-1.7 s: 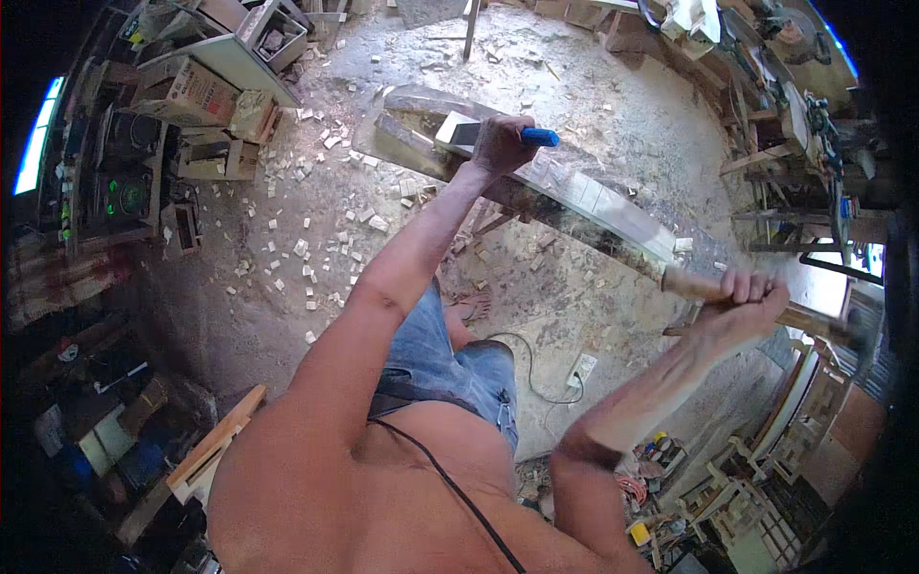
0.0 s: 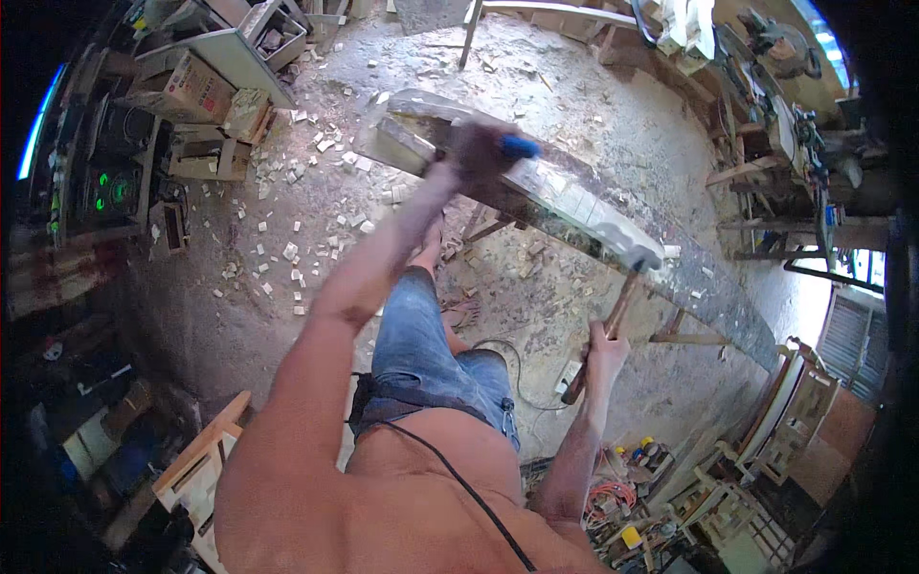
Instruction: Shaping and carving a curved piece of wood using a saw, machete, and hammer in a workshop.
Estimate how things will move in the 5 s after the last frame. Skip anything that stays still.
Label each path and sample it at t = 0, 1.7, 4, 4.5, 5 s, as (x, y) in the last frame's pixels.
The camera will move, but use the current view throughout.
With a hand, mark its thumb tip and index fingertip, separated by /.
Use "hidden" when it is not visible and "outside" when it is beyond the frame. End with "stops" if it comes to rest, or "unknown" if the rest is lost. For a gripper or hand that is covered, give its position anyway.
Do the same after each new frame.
blue-handled machete: (491, 143) (497, 153) (498, 125) (493, 106) (497, 132)
wooden-handled hammer: (612, 321) (547, 226) (682, 221) (680, 208) (724, 228)
left hand: (521, 148)/(522, 141) (520, 158)/(516, 152) (529, 130)/(520, 129) (525, 102)/(512, 106) (537, 132)/(524, 132)
right hand: (596, 320)/(596, 327) (558, 246)/(565, 253) (656, 211)/(644, 229) (646, 210)/(647, 228) (712, 221)/(707, 237)

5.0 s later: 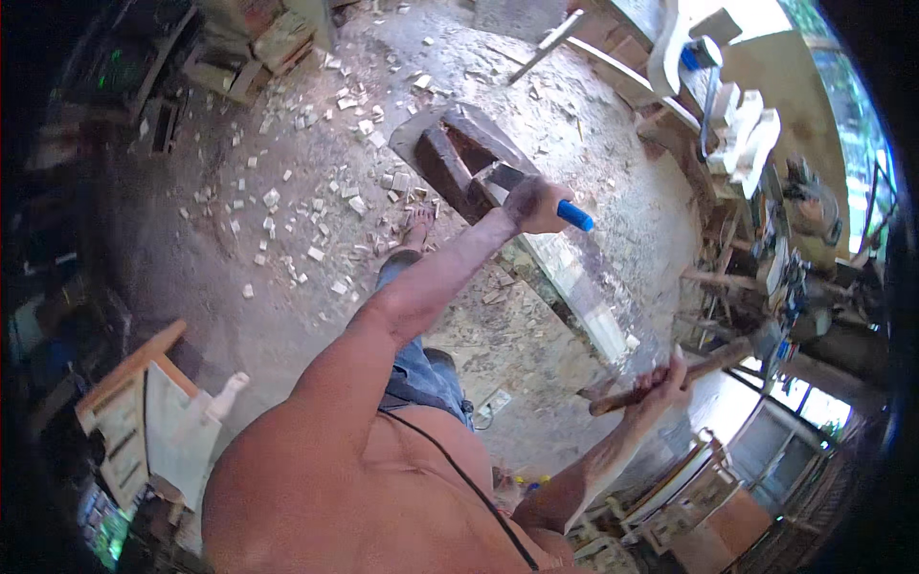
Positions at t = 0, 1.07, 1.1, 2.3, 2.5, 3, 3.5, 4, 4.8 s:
blue-handled machete: (537, 195) (526, 188) (527, 192) (555, 218) (529, 199) (514, 192) (539, 188) (451, 123) (392, 348)
wooden-handled hammer: (692, 370) (583, 292) (607, 305) (626, 339) (676, 364) (593, 293) (713, 349) (622, 383) (665, 362)
left hand: (573, 213)/(561, 208) (554, 212)/(548, 207) (551, 214)/(546, 209) (585, 239)/(578, 234) (557, 217)/(549, 209) (529, 202)/(526, 198) (570, 207)/(560, 200) (475, 130)/(450, 126) (415, 332)/(405, 340)
right hand: (686, 361)/(676, 371) (574, 299)/(577, 308) (585, 306)/(589, 312) (605, 331)/(601, 343) (655, 349)/(653, 360) (562, 302)/(562, 310) (676, 327)/(673, 337) (580, 403)/(578, 412) (618, 363)/(630, 356)

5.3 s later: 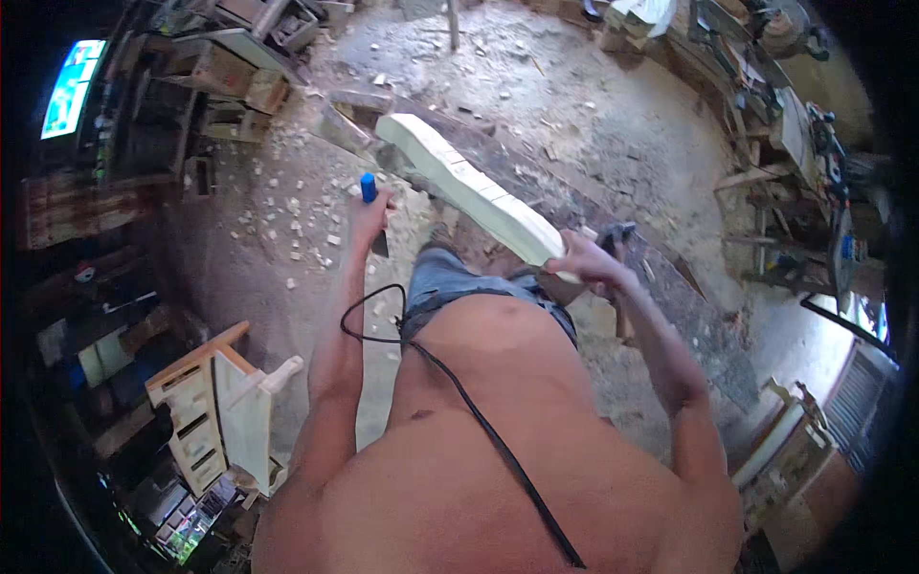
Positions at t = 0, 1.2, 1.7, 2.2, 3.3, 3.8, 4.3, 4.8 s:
blue-handled machete: (375, 212) (429, 196) (456, 182) (425, 231) (587, 251) (590, 254) (586, 255) (584, 249)
wooden-handled hammer: (619, 273) (619, 273) (619, 273) (612, 259) (586, 426) (616, 424) (611, 397) (606, 370)
curved pale piece of wood: (474, 194) (475, 191) (475, 182) (466, 176) stops
left hand: (390, 190)/(389, 203) (444, 159)/(439, 175) (475, 160)/(435, 174) (457, 232)/(448, 224) (625, 276)/(621, 259) (619, 270)/(613, 259) (614, 267)/(608, 261) (606, 263)/(608, 256)
right hand: (548, 265)/(553, 237) (571, 226)/(571, 232) (567, 257)/(580, 221) (616, 286)/(639, 276) (607, 389)/(602, 396) (638, 343)/(636, 348) (653, 365)/(654, 362) (677, 374)/(678, 384)

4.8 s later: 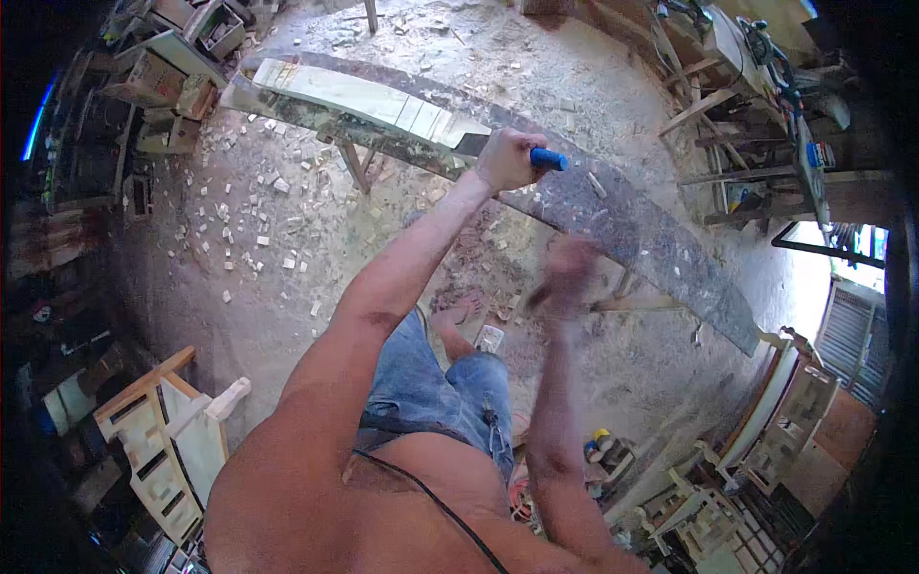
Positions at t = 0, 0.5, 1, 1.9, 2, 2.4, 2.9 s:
blue-handled machete: (510, 151) (524, 142) (518, 126) (508, 128) (514, 126) (506, 127) (406, 74)
wooden-handled hammer: (569, 261) (621, 320) (782, 300) (735, 246) (793, 287) (735, 215) (640, 237)
left hand: (540, 163)/(541, 154) (564, 154)/(562, 148) (557, 133)/(549, 126) (543, 135)/(536, 131) (544, 133)/(538, 128) (537, 134)/(532, 129) (430, 55)/(424, 52)
right hand: (666, 291)/(671, 302) (614, 317)/(608, 332) (774, 277)/(760, 297) (715, 264)/(701, 267) (787, 274)/(772, 281) (718, 243)/(700, 240) (604, 261)/(603, 267)

